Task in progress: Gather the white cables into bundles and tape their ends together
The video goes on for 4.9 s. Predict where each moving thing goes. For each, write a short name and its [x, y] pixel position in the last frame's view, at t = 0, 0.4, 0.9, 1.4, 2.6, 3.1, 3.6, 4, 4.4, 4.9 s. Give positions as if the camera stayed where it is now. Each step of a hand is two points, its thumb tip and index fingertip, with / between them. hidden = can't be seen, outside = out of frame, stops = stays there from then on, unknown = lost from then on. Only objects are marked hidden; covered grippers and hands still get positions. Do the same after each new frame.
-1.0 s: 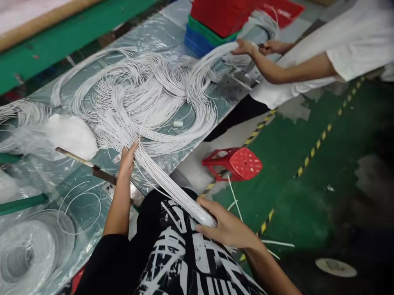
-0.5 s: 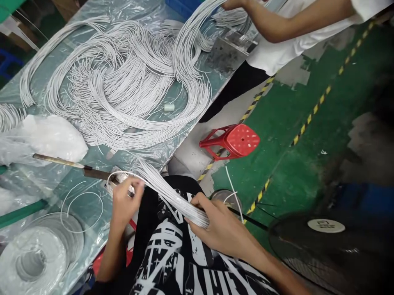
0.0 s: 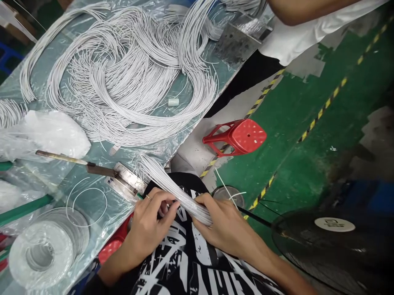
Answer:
bundle of white cables: [182, 197] [180, 194] [184, 182] [187, 180] [190, 173] [194, 166] [207, 163] [204, 152] [217, 141] [183, 151]
left hand: [175, 199]/[175, 201] [166, 197]/[173, 204] [174, 209]/[178, 215] [189, 191]/[191, 195] [184, 179]/[192, 187] [140, 156]/[141, 159] [203, 130]/[192, 148] [189, 82]/[182, 114] [186, 90]/[180, 119] [153, 112]/[156, 129]
right hand: [200, 209]/[195, 211] [198, 206]/[194, 210] [194, 196]/[195, 196] [195, 194]/[197, 189] [195, 185]/[196, 182] [207, 183]/[208, 179] [211, 170]/[209, 168] [211, 170]/[212, 166] [229, 146]/[215, 149] [201, 150]/[205, 154]

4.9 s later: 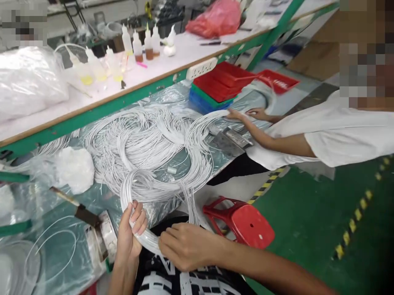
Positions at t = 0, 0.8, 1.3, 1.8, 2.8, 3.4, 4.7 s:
bundle of white cables: [147, 238] [135, 219] [146, 228] [159, 238] [173, 211] [189, 216] [169, 207]
right hand: [161, 241]/[167, 246] [146, 223]/[145, 221] unknown

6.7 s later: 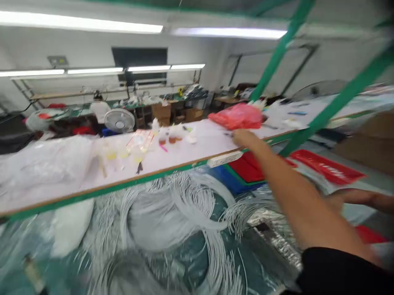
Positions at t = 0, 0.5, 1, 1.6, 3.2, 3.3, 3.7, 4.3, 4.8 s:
black thread snips: [230, 134] outside hidden hidden outside outside outside outside outside
right hand: [233, 124]/[226, 134] outside outside outside outside outside outside outside outside

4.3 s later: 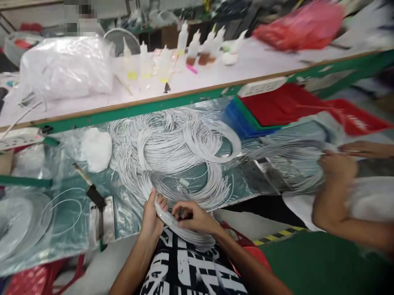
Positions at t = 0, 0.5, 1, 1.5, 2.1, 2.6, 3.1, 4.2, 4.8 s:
bundle of white cables: [172, 224] [171, 226] [172, 228] [175, 231] [183, 233] [180, 239] [173, 240] [142, 277] outside
black thread snips: [184, 214] [185, 225] [185, 231] [185, 227] [193, 225] [194, 231] hidden [157, 281] outside
left hand: [158, 182]/[155, 200] [163, 212]/[153, 215] [163, 231]/[172, 238] [170, 228]/[169, 241] [172, 233]/[174, 252] [172, 242]/[177, 260] [163, 247]/[163, 250] [136, 281]/[132, 282] outside
right hand: [176, 227]/[174, 217] [173, 238]/[176, 235] [173, 240]/[179, 236] [177, 241]/[178, 236] [188, 241]/[183, 238] [190, 249]/[187, 244] unknown

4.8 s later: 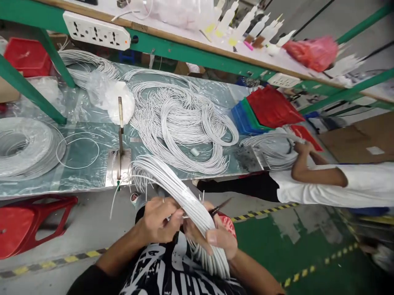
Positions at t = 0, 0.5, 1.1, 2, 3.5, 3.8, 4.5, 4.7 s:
bundle of white cables: [197, 211] [195, 203] [193, 193] [180, 180] [195, 137] [183, 149] [168, 164] [173, 166]
black thread snips: [219, 208] [214, 202] [210, 197] [209, 186] hidden hidden hidden [261, 46]
left hand: [180, 212]/[177, 227] [161, 208]/[167, 218] [191, 184]/[178, 200] [169, 189]/[174, 188] [215, 125]/[201, 139] unknown

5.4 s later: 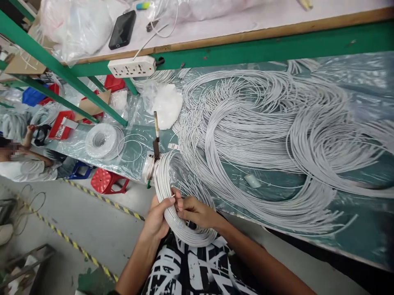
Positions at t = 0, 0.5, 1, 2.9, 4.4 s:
bundle of white cables: [174, 220] [186, 227] [189, 224] [78, 226] [218, 161]
left hand: [179, 195]/[177, 196] [198, 200]/[187, 201] [200, 197]/[190, 194] [102, 254]/[96, 253] [227, 113]/[221, 118]
right hand: [173, 211]/[184, 222] [196, 226]/[199, 237] [194, 217]/[204, 233] [221, 228]/[220, 216] [245, 199]/[234, 190]

